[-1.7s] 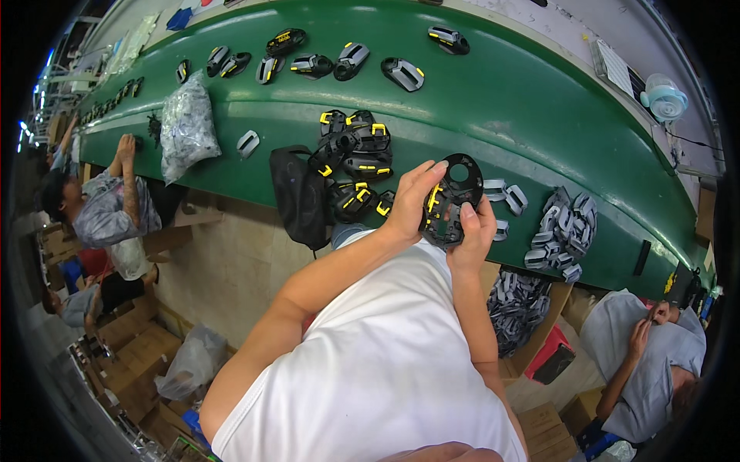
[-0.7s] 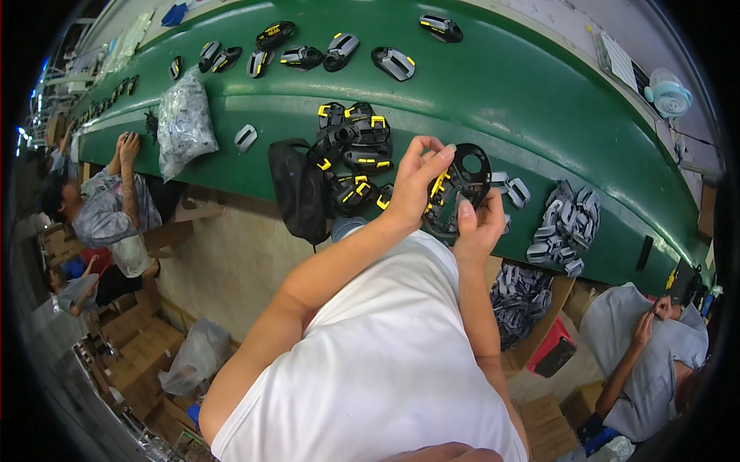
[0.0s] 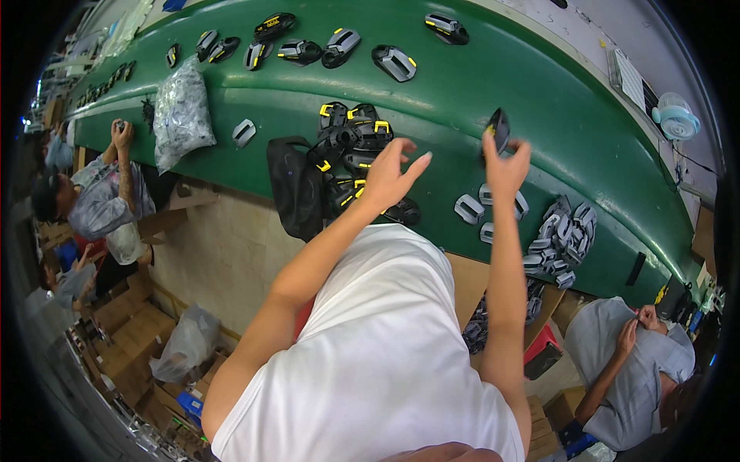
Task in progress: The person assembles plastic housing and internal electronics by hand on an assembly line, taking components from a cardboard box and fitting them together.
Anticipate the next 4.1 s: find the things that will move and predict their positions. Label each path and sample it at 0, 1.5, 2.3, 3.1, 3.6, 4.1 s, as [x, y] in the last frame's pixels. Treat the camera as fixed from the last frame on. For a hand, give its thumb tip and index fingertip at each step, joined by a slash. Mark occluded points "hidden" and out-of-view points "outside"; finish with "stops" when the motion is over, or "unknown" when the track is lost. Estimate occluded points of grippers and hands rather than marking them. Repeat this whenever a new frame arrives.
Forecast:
black oval plastic housing with yellow trim: [497, 133] [434, 73] stops
black oval plastic housing with yellow trim: [402, 211] [442, 201] [456, 230] [442, 238] [421, 232] [441, 242]
gray slotted plastic cover: [468, 209] [476, 195] [460, 195] [456, 208] hidden hidden
left hand: [429, 164]/[415, 150] [453, 176]/[440, 167] [459, 194]/[452, 185] [453, 202]/[448, 183] [432, 183]/[441, 190] [437, 174]/[428, 190]
right hand: [489, 136]/[511, 144] [494, 201]/[494, 193] [460, 203]/[468, 184] [448, 229]/[458, 206] [478, 228]/[491, 208] [468, 209]/[463, 202]

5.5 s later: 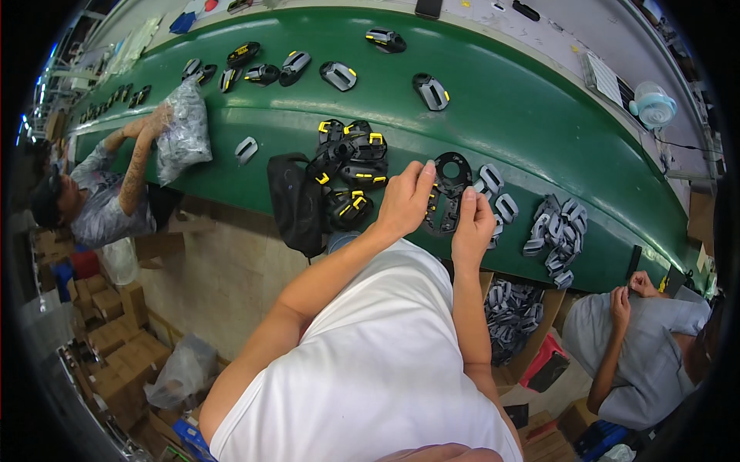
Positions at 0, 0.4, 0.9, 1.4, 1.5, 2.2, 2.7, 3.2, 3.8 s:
black oval plastic housing with yellow trim: [446, 193] [446, 190] [444, 191] [443, 189] [442, 185] [435, 162] [459, 104] [420, 127] [456, 111]
black oval plastic housing with yellow trim: hidden hidden hidden hidden hidden hidden hidden [350, 132] [361, 144]
left hand: [436, 165]/[427, 183] [428, 161]/[433, 187] [425, 169]/[430, 187] [423, 163]/[433, 190] [421, 163]/[429, 189] [424, 151]/[429, 175] [370, 163]/[365, 166] [408, 130]/[424, 137] [372, 138]/[366, 133]
right hand: [472, 191]/[461, 200] [472, 189]/[452, 195] [470, 192]/[451, 199] [468, 192]/[457, 210] [468, 191]/[457, 207] [472, 171]/[451, 172] [469, 103]/[476, 117] [467, 133]/[453, 142] [472, 97]/[480, 109]

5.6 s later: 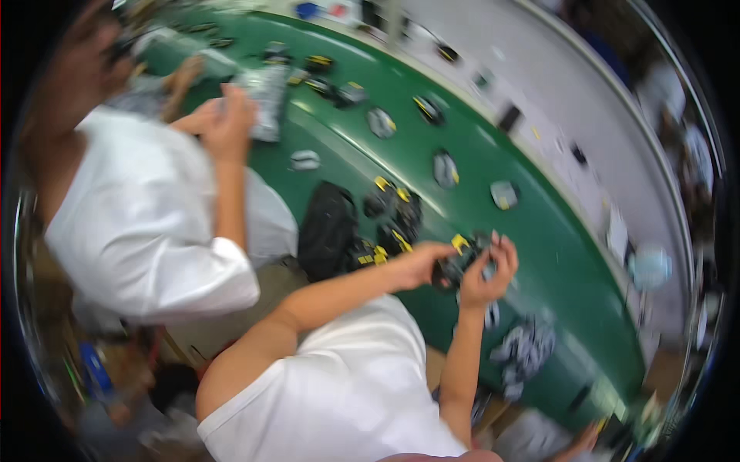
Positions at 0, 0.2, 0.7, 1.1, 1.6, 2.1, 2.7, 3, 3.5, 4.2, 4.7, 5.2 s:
black oval plastic housing with yellow trim: [459, 261] [445, 262] [460, 258] [463, 266] [456, 237] [448, 243] [455, 258] [490, 252] [481, 268] [485, 274] stops
gray slotted plastic cover: [487, 254] [452, 254] [475, 265] [480, 280] [497, 255] [462, 236] [469, 255] hidden hidden hidden hidden hidden
left hand: [450, 245]/[455, 254] [460, 227]/[465, 249] [473, 251]/[469, 241] [474, 262]/[471, 251] [458, 220]/[462, 228] [452, 232]/[458, 231] [466, 253]/[460, 241] [475, 216]/[479, 235] [476, 249]/[473, 252] [479, 250]/[475, 250] [486, 247]/[482, 237] [480, 249]/[476, 240]
right hand: [493, 252]/[503, 246] [465, 266]/[467, 250] [486, 258]/[481, 247] [506, 265]/[496, 255] [509, 259]/[523, 244] [472, 249]/[493, 230] [466, 268]/[471, 256] [478, 285]/[485, 271] [496, 297]/[506, 269] [489, 281]/[489, 269] [496, 278]/[488, 266] [492, 281]/[489, 279]

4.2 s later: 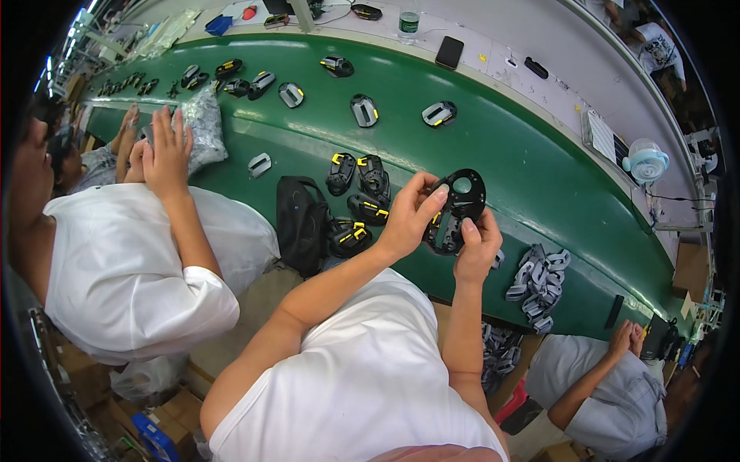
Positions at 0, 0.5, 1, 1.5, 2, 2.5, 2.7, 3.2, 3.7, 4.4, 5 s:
black oval plastic housing with yellow trim: [456, 210] [476, 208] [466, 199] [470, 145] [477, 145] stops
black oval plastic housing with yellow trim: [368, 209] [368, 209] [368, 209] [380, 215] [386, 221] [427, 221] [432, 222] [430, 258] [429, 240] [454, 239] [476, 238]
gray slotted plastic cover: hidden hidden hidden [476, 220] [475, 219] [455, 239] [457, 240] [464, 251] [467, 255] [464, 242] hidden
left hand: [446, 189]/[444, 191] [452, 184]/[447, 175] [449, 188]/[443, 181] [378, 210]/[371, 193] [390, 229]/[393, 199] [432, 219]/[428, 188] [439, 228]/[423, 200] [436, 232]/[431, 204] [434, 249]/[430, 228] [463, 241]/[458, 228] [474, 213]/[481, 228]
right hand: [469, 218]/[467, 205] [476, 213]/[465, 203] [474, 217]/[472, 216] [485, 153]/[490, 156] [476, 223]/[488, 210] [459, 238]/[468, 224] [455, 239]/[466, 226] [477, 251]/[475, 246] [481, 262]/[480, 257] [465, 248]/[470, 236] [480, 269]/[482, 255]

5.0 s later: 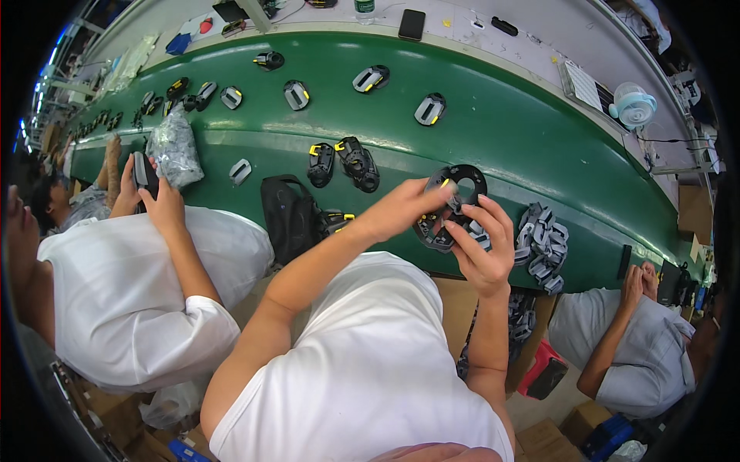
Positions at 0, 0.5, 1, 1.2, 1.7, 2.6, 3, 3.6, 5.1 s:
black oval plastic housing with yellow trim: [451, 207] [455, 208] [454, 210] [456, 210] [448, 150] [356, 129] stops
black oval plastic housing with yellow trim: [336, 223] [336, 223] [336, 223] [336, 223] [336, 223] [347, 205] [388, 212] [426, 178] [404, 187]
gray slotted plastic cover: hidden hidden hidden hidden [451, 235] [440, 205] [440, 210] [443, 188] [415, 194]
left hand: [443, 180]/[456, 196] [447, 190]/[442, 197] [441, 185]/[445, 203] [442, 184]/[450, 203] [405, 171]/[389, 164] [361, 216]/[360, 197] [384, 194]/[384, 189] [425, 166]/[427, 153] [420, 177]/[417, 157]
right hand: [462, 240]/[459, 225] [462, 223]/[460, 204] [462, 223]/[463, 210] [458, 227]/[461, 215] [451, 154]/[467, 156] [435, 217]/[448, 196] [438, 207]/[436, 207] [465, 196]/[460, 188] [443, 198]/[453, 194]

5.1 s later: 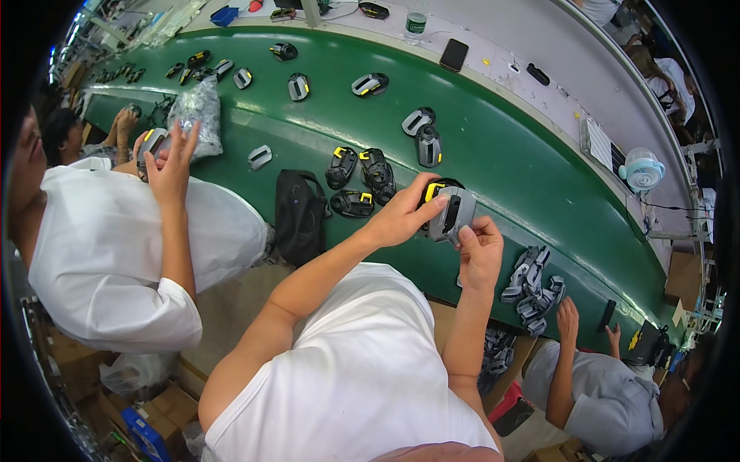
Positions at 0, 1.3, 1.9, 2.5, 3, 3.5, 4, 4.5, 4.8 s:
black oval plastic housing with yellow trim: [442, 206] [427, 221] [417, 223] [434, 230] [439, 232] [413, 206] [437, 204] [441, 211] [449, 205]
gray slotted plastic cover: [452, 214] hidden [422, 231] [442, 223] [447, 230] hidden hidden hidden hidden
left hand: [446, 201]/[444, 181] [441, 218]/[436, 203] [448, 192]/[444, 185] [454, 228]/[456, 199] [458, 221]/[461, 203] [428, 179]/[435, 200] [427, 179]/[430, 196] [422, 186]/[426, 212] [431, 189]/[427, 207]
right hand: [461, 225]/[470, 222] [438, 229]/[439, 215] [450, 208]/[450, 197] [467, 217]/[474, 191] [466, 226]/[478, 198] [442, 227]/[433, 212] [457, 214]/[455, 205] [460, 218]/[450, 210] [468, 216]/[456, 203]

